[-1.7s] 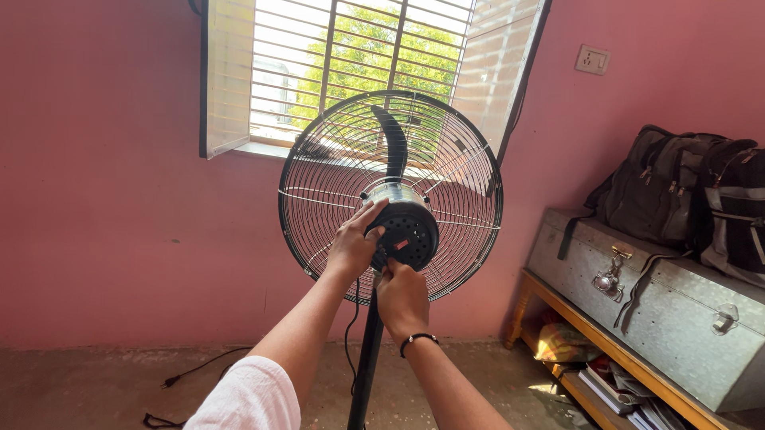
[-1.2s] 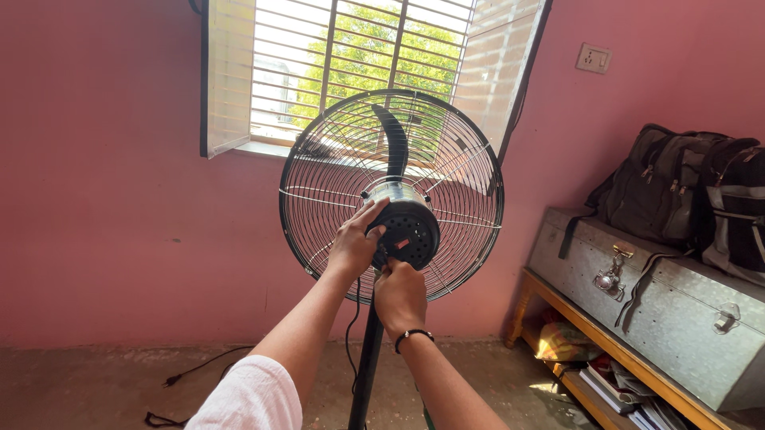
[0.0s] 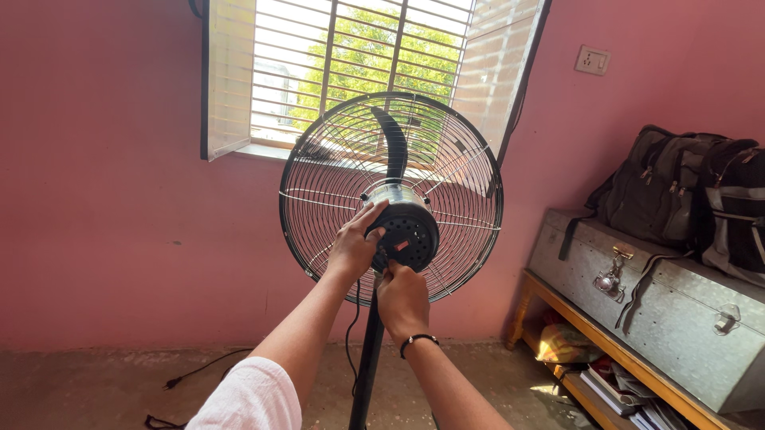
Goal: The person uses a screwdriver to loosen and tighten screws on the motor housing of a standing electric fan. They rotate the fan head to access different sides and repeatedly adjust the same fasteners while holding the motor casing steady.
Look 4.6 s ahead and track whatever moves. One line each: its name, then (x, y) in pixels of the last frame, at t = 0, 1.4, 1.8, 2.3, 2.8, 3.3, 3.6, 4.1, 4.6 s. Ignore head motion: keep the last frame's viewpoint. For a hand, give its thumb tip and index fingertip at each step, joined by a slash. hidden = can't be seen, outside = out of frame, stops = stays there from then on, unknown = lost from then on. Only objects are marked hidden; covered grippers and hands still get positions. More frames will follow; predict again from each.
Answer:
green-handled screwdriver: hidden (420, 401) (424, 408) (417, 390) (408, 371) hidden hidden hidden hidden
right hand: (384, 270)/(379, 274) (385, 269)/(382, 272) (386, 266)/(381, 269) (387, 269)/(380, 272) (380, 251)/(361, 245) (387, 261)/(383, 266) (390, 271)/(389, 273) stops

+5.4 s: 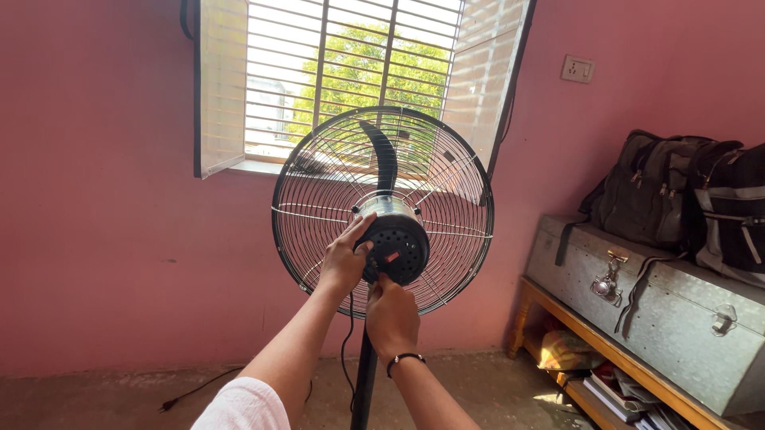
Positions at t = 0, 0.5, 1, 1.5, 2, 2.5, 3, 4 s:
green-handled screwdriver: hidden hidden hidden (382, 391) (397, 393) (358, 376) (367, 343) (378, 301)
left hand: (378, 235)/(380, 199) (378, 233)/(381, 199) (378, 233)/(380, 197) (378, 236)/(380, 196) (352, 250)/(359, 258) (357, 275)/(361, 278) (335, 273)/(340, 267) (351, 294)/(357, 284)
right hand: (376, 281)/(374, 280) (375, 277)/(371, 280) (373, 280)/(378, 274) (367, 253)/(360, 254) (362, 265)/(349, 273) (349, 292)/(339, 289) (344, 295)/(343, 287) (352, 322)/(357, 308)

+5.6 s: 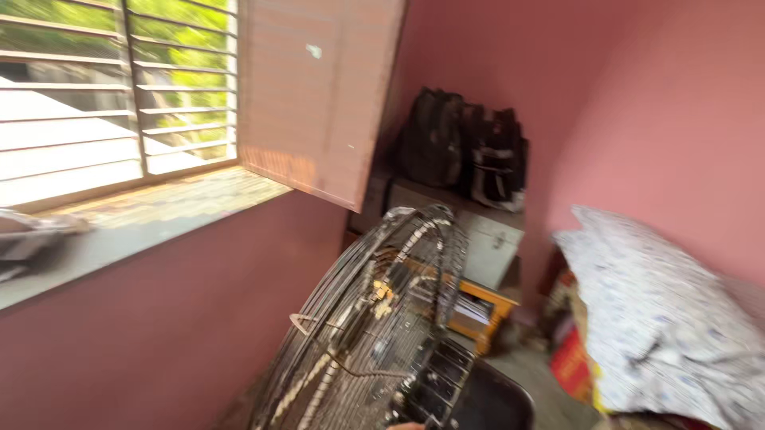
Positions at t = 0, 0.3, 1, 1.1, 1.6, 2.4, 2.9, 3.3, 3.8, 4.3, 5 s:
green-handled screwdriver: hidden hidden (447, 373) (453, 373) (476, 349) (462, 319) (456, 330) (450, 341) (446, 369) (457, 351) (449, 395)

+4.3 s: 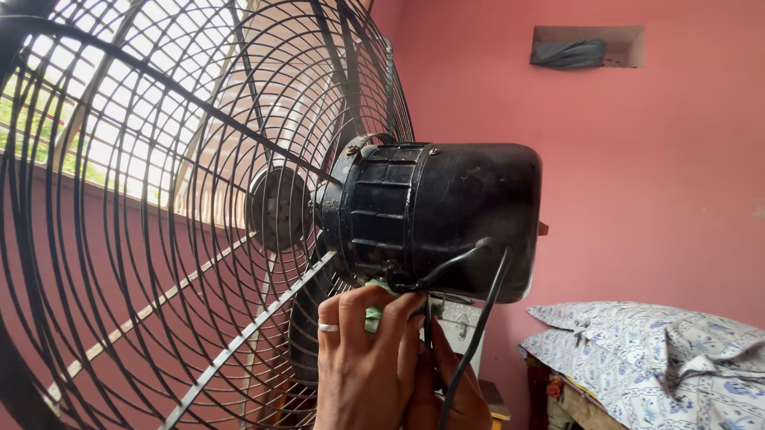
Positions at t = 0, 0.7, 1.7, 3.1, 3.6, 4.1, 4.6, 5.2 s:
green-handled screwdriver: (428, 334) (427, 390) (413, 419) (416, 421) (419, 419) (415, 418) (412, 418) (417, 410)
left hand: (416, 324)/(413, 293) (414, 341)/(425, 301) outside (430, 429)/outside outside outside outside outside
right hand: (450, 342)/(419, 323) (432, 354)/(432, 339) (426, 345)/(422, 337) (430, 344)/(408, 353) (426, 343)/(408, 353) (433, 342)/(407, 343) (433, 338)/(408, 339) (436, 337)/(412, 337)

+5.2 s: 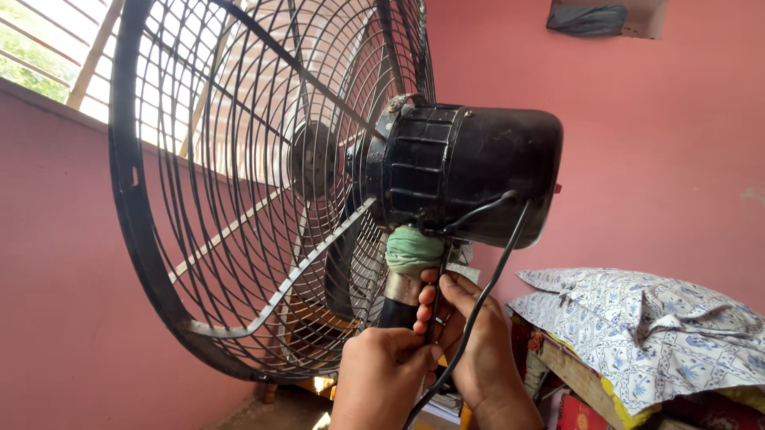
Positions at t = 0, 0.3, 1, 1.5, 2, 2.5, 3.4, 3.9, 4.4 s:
green-handled screwdriver: (430, 334) (433, 335) (439, 330) (432, 325) (440, 325) (437, 324) (434, 313) (431, 313) (427, 315)
left hand: (434, 351)/(429, 355) (438, 352)/(425, 349) (442, 348)/(433, 335) (433, 346)/(426, 337) (442, 347)/(435, 339) (443, 352)/(435, 353) (427, 358)/(429, 331) (417, 360)/(426, 325) (412, 369)/(420, 345)
right hand: (450, 277)/(428, 276) (453, 277)/(431, 277) (456, 273)/(431, 277) (454, 278)/(428, 276) (452, 280)/(433, 286) (453, 280)/(431, 286) (440, 320)/(418, 319) (437, 324)/(416, 324) (434, 324)/(411, 325)

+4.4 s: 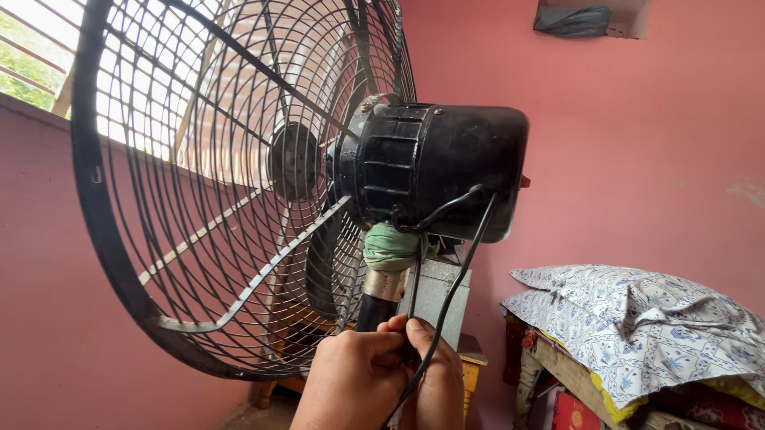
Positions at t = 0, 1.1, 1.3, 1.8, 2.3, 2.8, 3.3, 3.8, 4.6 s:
left hand: (396, 366)/(405, 343) (406, 350)/(410, 327) (407, 351)/(413, 330) (405, 349)/(412, 328) (417, 361)/(415, 331) (398, 352)/(406, 328) (403, 350)/(409, 336) (377, 343)/(358, 349) (392, 297)/(362, 285)
right hand: (419, 322)/(397, 323) (421, 325)/(402, 317) (422, 327)/(403, 319) (424, 328)/(402, 320) (431, 315)/(405, 311) (410, 323)/(394, 315) (408, 317)/(391, 314) (415, 319)/(396, 321) (416, 327)/(408, 303)

